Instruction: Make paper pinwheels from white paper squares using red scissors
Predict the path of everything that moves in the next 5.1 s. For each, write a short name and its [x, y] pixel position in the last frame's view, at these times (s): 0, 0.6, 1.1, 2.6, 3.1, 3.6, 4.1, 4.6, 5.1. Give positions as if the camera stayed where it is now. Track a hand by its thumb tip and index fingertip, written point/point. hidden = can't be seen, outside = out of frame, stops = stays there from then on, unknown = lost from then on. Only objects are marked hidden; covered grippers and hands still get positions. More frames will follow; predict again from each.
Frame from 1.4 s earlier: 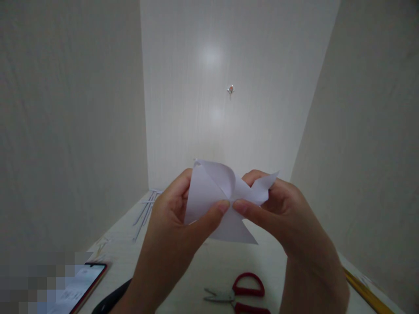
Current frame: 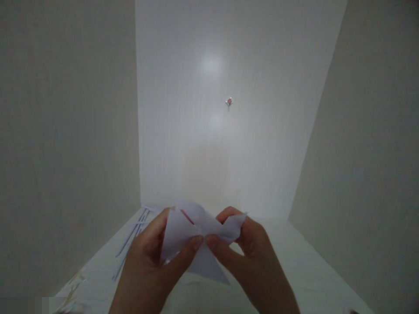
white paper pinwheel: [201, 233] [202, 231] [203, 234] [213, 233] [197, 248] [191, 243] [193, 246] [194, 245] [190, 243]
left hand: [203, 229]/[194, 220] [202, 227]/[199, 227] [201, 230]/[196, 224] [209, 235]/[200, 224] [201, 249]/[190, 235] [197, 246]/[182, 228] [196, 247]/[182, 229] [196, 249]/[184, 231] [192, 246]/[185, 228]
right hand: [202, 235]/[212, 238] [200, 234]/[214, 236] [198, 246]/[213, 237] [214, 235]/[214, 229] [199, 247]/[196, 242] [194, 243]/[194, 243] [195, 243]/[190, 242] [197, 242]/[191, 241] [194, 242]/[190, 238]

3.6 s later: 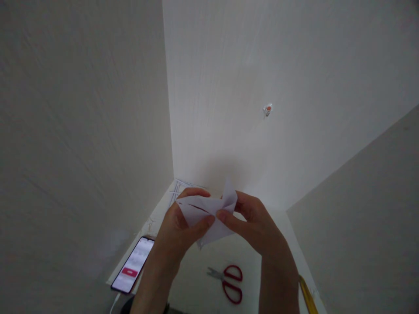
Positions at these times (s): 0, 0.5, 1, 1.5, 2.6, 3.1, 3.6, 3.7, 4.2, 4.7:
white paper pinwheel: [212, 212] [214, 214] [214, 214] [211, 212] [211, 213] [211, 213] [205, 213] [205, 213] [205, 213] [207, 220]
left hand: [216, 215]/[205, 199] [216, 216]/[205, 200] [215, 217]/[207, 201] [212, 214]/[207, 199] [209, 212]/[200, 197] [208, 211]/[200, 196] [202, 212]/[191, 199] [201, 211]/[191, 198] [202, 211]/[192, 199] [208, 224]/[197, 211]
right hand: [215, 212]/[215, 212] [215, 212]/[211, 211] [217, 212]/[212, 210] [214, 211]/[211, 207] [257, 243]/[232, 232] unknown

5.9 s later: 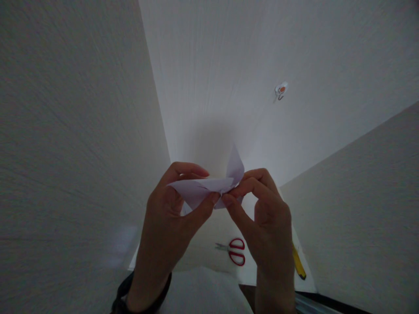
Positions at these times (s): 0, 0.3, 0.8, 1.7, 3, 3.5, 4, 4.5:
white paper pinwheel: [217, 187] [216, 188] [216, 190] [220, 192] [222, 193] [221, 190] [225, 188] [228, 185]
left hand: [219, 192]/[205, 178] [220, 192]/[206, 176] [218, 196]/[206, 177] [216, 199]/[204, 177] [216, 199]/[205, 181] [213, 191]/[202, 174] [198, 190]/[192, 185] unknown
right hand: [226, 195]/[230, 205] [226, 195]/[230, 205] [225, 195]/[236, 187] [222, 196]/[221, 188] [223, 199]/[224, 195] [228, 192]/[227, 192] [233, 188]/[232, 187] [232, 188]/[231, 185]

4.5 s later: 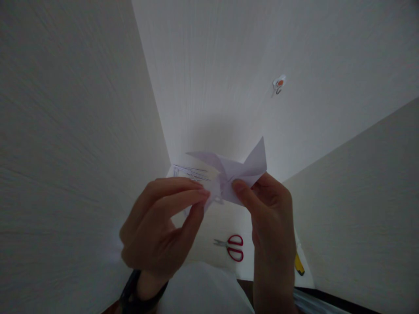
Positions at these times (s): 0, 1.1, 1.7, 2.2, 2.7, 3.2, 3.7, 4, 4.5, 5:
right hand: [230, 180]/[229, 177] [229, 181]/[231, 182] [228, 184]/[227, 182] [226, 186]/[230, 190] [221, 190]/[223, 173] [227, 187]/[229, 191] [226, 187]/[230, 191] [226, 187]/[231, 193] [227, 187]/[231, 193] [227, 186]/[227, 191]

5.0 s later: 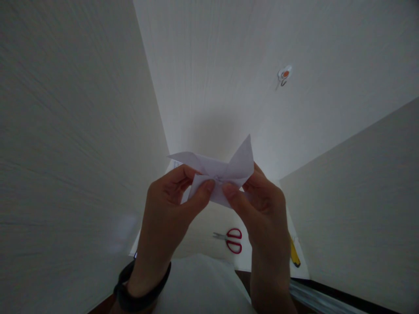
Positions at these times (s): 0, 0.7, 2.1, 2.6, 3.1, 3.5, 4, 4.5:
white paper pinwheel: [219, 177] [222, 175] [159, 156] [146, 161] [170, 156] [177, 157] [184, 161] [185, 163]
cotton swab: hidden hidden hidden hidden hidden [206, 159] [193, 162] [192, 166]
left hand: [215, 181]/[215, 183] [219, 180]/[216, 181] [162, 162]/[150, 157] [145, 166]/[137, 160] [167, 160]/[165, 154] [173, 161]/[171, 160] [183, 167]/[179, 164] [181, 171]/[182, 167]
right hand: [220, 184]/[220, 188] [229, 180]/[225, 181] [165, 213]/[166, 207] unknown

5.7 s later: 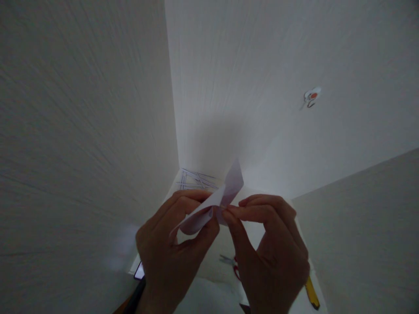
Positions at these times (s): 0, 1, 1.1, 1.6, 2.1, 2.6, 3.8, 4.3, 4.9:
white paper pinwheel: [213, 203] [214, 200] [214, 200] [223, 207] [225, 211] [227, 212] [227, 218] [230, 214] [237, 219]
cotton swab: [223, 208] [223, 209] [223, 212] [225, 229] [223, 230] [226, 232] hidden [227, 222] [234, 226]
right hand: [232, 205]/[232, 219] [228, 206]/[226, 220] [229, 210]/[223, 219] [212, 243]/[234, 189] [211, 250]/[233, 205] [214, 245]/[229, 211] [219, 227]/[225, 217] [245, 197]/[233, 201] [238, 220]/[238, 214]

